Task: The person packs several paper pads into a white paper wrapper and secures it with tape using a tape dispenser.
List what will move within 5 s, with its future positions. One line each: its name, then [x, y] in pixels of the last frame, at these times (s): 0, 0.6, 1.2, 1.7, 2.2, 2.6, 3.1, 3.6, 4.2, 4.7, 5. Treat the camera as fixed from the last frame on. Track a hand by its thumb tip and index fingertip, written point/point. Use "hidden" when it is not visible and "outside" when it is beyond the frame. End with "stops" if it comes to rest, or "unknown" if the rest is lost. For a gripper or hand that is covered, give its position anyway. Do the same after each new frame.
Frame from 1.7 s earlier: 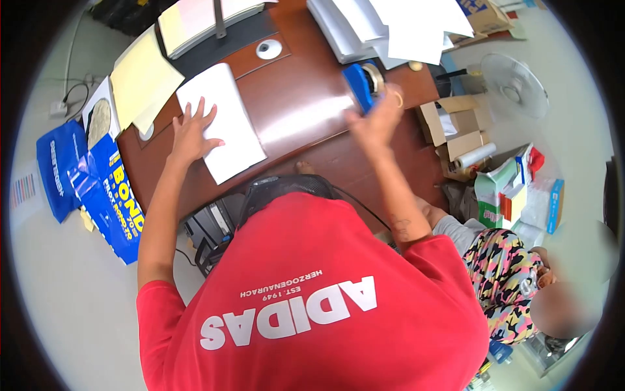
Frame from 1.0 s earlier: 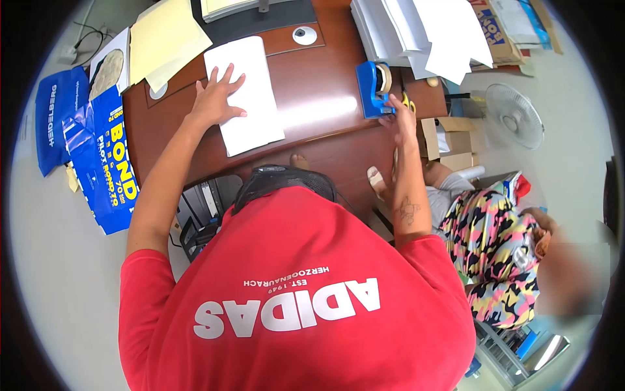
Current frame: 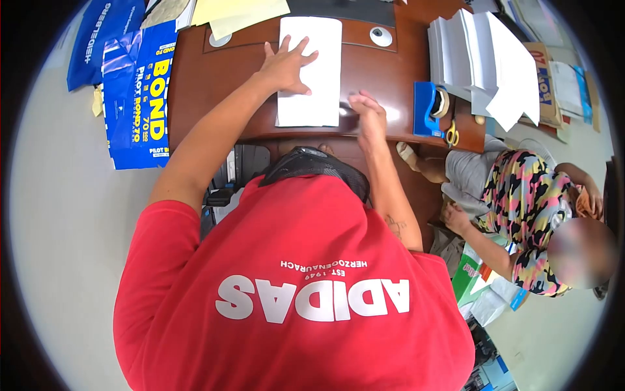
strip of clear tape: [351, 100] [323, 105] [319, 105] [320, 107] [322, 105] hidden hidden hidden hidden hidden hidden
right hand: [351, 102]/[350, 98] [322, 104]/[319, 102] [319, 108]/[319, 104] [322, 104]/[322, 101] [322, 99]/[324, 97] [316, 104]/[329, 87] [374, 81]/[399, 75] [436, 134]/[453, 136] [437, 130]/[435, 129] [432, 175]/[431, 174] [424, 176]/[424, 174]

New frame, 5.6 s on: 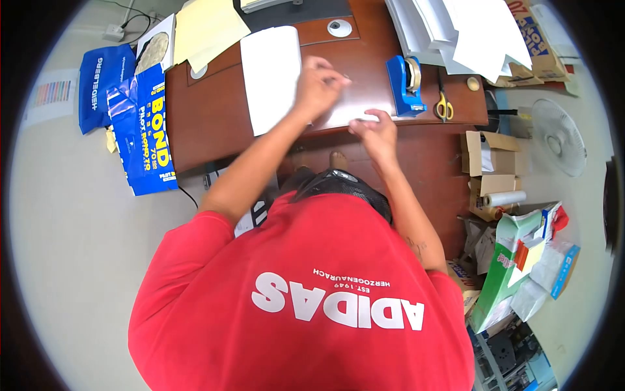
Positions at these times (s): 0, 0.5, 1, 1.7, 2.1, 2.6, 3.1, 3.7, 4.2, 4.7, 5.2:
strip of clear tape: [350, 101] [281, 70] [282, 70] hidden hidden hidden hidden hidden hidden hidden hidden
left hand: [345, 82]/[341, 77] [278, 55]/[273, 54] [280, 54]/[276, 55] [230, 103]/[237, 76] [254, 121]/[270, 99] [251, 118]/[262, 94] [260, 118]/[255, 91] [252, 120]/[264, 98] [260, 113]/[263, 126] [261, 115]/[267, 123] [272, 115]/[277, 92]
right hand: [350, 122]/[362, 114] [283, 84]/[299, 78] [288, 83]/[300, 79] [318, 106]/[298, 76] [313, 110]/[280, 93] [314, 109]/[283, 92] [306, 113]/[286, 85] [306, 114]/[282, 94] [302, 102]/[310, 118] [302, 105]/[305, 119] [288, 114]/[275, 98]

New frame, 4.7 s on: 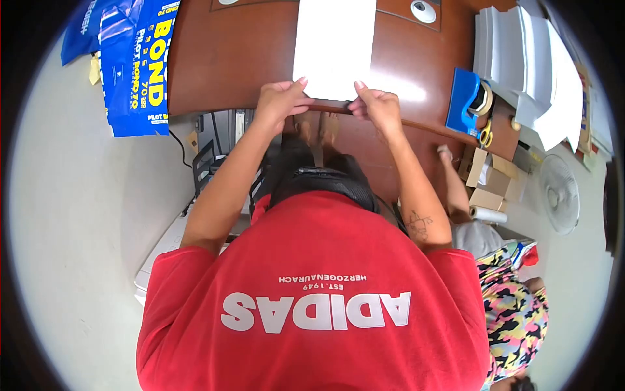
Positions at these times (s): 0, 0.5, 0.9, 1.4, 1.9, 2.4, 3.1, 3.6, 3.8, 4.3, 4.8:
white paper-wrapped package of pads: [334, 44] [334, 39] [334, 37] [332, 41] [332, 52] [329, 70] [326, 76] stops
left hand: [303, 75]/[305, 85] [317, 80]/[335, 55] [308, 80]/[329, 62] [308, 86]/[307, 85] [309, 87]/[316, 81] [311, 89]/[313, 86] [309, 96]/[308, 89] [302, 87]/[304, 86] [301, 87]/[304, 86] [309, 95]/[307, 87] [308, 89]/[304, 87]
right hand: [358, 82]/[355, 98] [338, 85]/[329, 61] [342, 87]/[328, 67] [349, 96]/[341, 91] [345, 99]/[344, 93] [344, 96]/[346, 91] [347, 98]/[352, 97] [345, 100]/[348, 96] [344, 98]/[346, 93] [343, 94]/[346, 91] [349, 92]/[350, 84]

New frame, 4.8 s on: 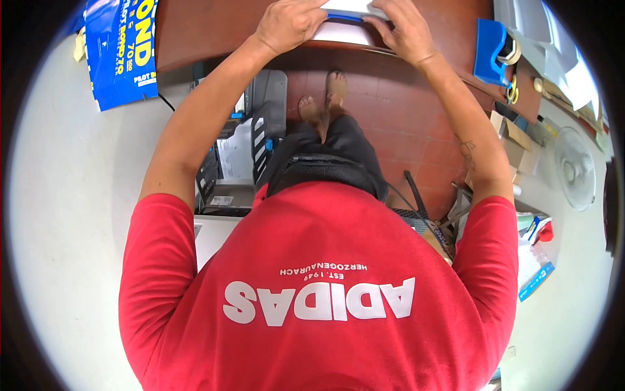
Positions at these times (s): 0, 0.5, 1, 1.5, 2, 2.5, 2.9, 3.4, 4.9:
white paper-wrapped package of pads: [348, 7] [348, 8] [348, 9] [362, 11] outside outside outside [361, 6] outside
left hand: [325, 14]/[319, 12] [329, 14]/[322, 11] [326, 15]/[320, 13] [330, 11]/outside [326, 13]/outside [332, 9]/outside [332, 9]/outside [328, 11]/outside [330, 14]/outside
right hand: [374, 17]/[376, 5] [370, 28]/[374, 17] [366, 20]/[369, 16] [376, 15]/outside [505, 59]/[521, 72] [505, 71]/[502, 72] [486, 88]/[485, 90] [356, 30]/[362, 26] outside

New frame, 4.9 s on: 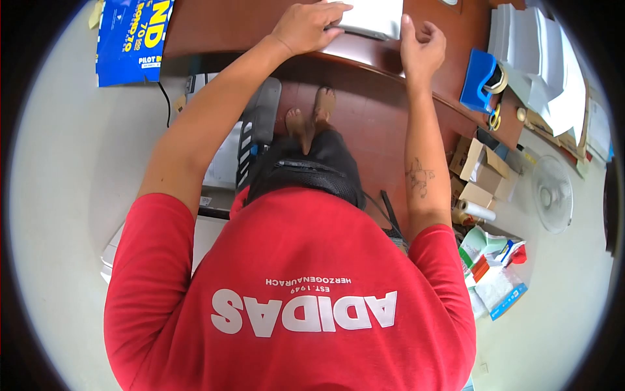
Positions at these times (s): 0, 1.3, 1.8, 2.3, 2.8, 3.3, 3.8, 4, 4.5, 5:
white paper-wrapped package of pads: [368, 16] outside outside outside outside outside stops
left hand: [341, 29]/[348, 10] [390, 15]/outside [367, 5]/outside outside outside [338, 7]/outside outside outside outside outside
right hand: [402, 18]/[428, 23] [414, 27]/outside [416, 27]/outside [458, 55]/[482, 27] [450, 44]/[455, 13] [467, 56]/[481, 20] unknown

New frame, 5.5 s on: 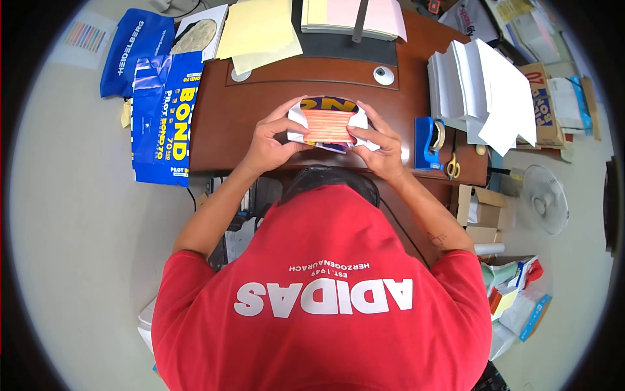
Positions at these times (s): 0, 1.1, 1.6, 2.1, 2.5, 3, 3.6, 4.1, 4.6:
left hand: [307, 147]/[305, 132] [295, 138]/[305, 96] [319, 148]/[312, 119] [316, 149]/[310, 112] [307, 150]/[318, 114] [310, 149]/[295, 133] [311, 142]/[301, 143] [309, 139]/[300, 142] [310, 137]/[300, 141]
right hand: [346, 150]/[349, 128] [363, 139]/[357, 102] [334, 146]/[339, 118] [346, 152]/[352, 111] [351, 152]/[345, 113] [353, 151]/[370, 134] [347, 151]/[361, 140] [349, 140]/[361, 136] [352, 143]/[360, 139]

